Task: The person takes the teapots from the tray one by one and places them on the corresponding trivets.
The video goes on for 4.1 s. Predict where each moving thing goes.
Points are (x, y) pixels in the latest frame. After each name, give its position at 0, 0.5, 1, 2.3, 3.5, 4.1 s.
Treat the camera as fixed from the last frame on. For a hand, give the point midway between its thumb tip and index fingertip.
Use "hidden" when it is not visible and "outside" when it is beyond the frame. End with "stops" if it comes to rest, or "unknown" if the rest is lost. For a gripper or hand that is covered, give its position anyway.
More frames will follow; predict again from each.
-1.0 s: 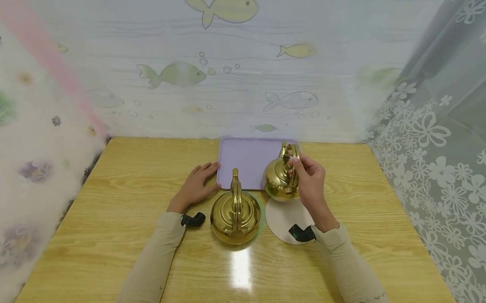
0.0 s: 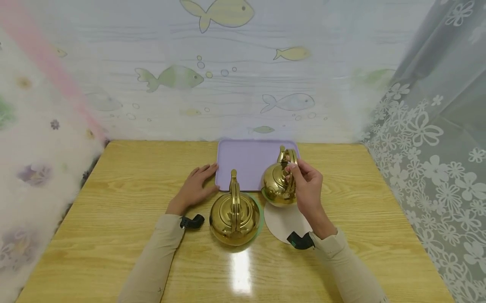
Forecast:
small gold teapot: (279, 183) (279, 186) (280, 190) (278, 198) (283, 207) (282, 212)
right hand: (289, 160) (288, 163) (289, 166) (289, 177) (295, 186) (293, 195)

